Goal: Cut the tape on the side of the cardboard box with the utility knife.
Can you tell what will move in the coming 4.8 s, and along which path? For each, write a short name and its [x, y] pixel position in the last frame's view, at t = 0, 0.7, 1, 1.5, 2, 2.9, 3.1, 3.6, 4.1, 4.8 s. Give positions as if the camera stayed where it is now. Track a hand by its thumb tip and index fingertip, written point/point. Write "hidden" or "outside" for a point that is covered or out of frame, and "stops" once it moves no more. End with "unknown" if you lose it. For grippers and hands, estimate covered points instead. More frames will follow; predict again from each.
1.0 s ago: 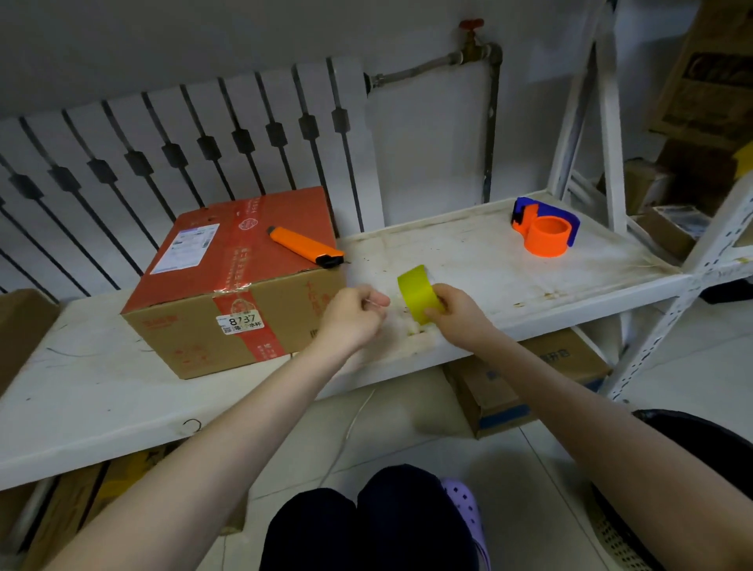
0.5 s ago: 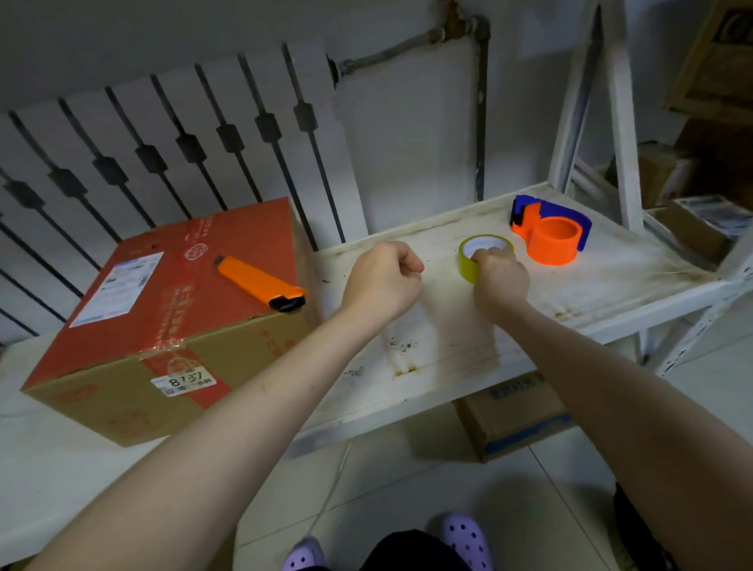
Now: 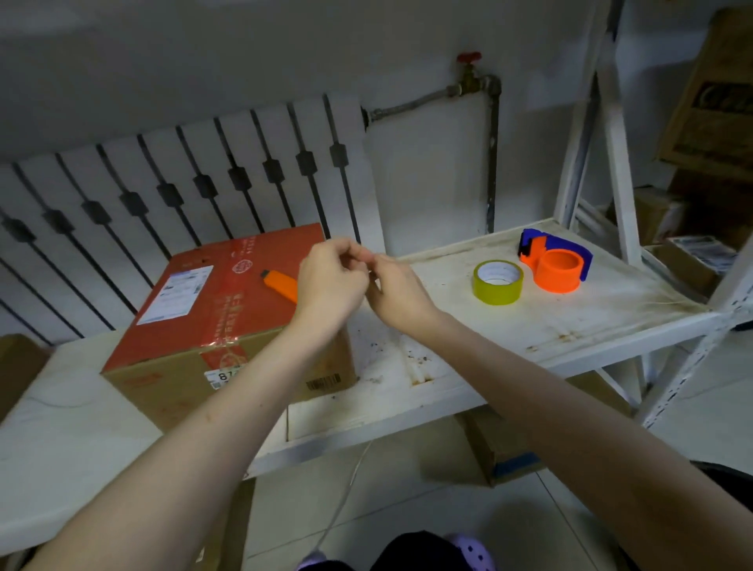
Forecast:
orange utility knife: [284, 286] [297, 292] [306, 311] [311, 315] [314, 319] [321, 314] [321, 315] [328, 309] [367, 303] [453, 297]
left hand: [354, 262]/[375, 259] [255, 260]/[279, 280] [271, 270]/[291, 283] [276, 271]/[295, 282] [292, 283]/[297, 286] [297, 280]/[304, 276] [299, 281]/[303, 279] [304, 278]/[307, 278] [332, 286]/[338, 289] [342, 310]/[345, 280]
right hand: [365, 272]/[353, 264] [315, 289]/[293, 303] [298, 302]/[299, 337] [306, 309]/[301, 340] [309, 320]/[299, 342] [316, 328]/[308, 344] [320, 331]/[311, 345] [343, 334]/[326, 336] [383, 319]/[366, 329] [455, 307]/[466, 312]

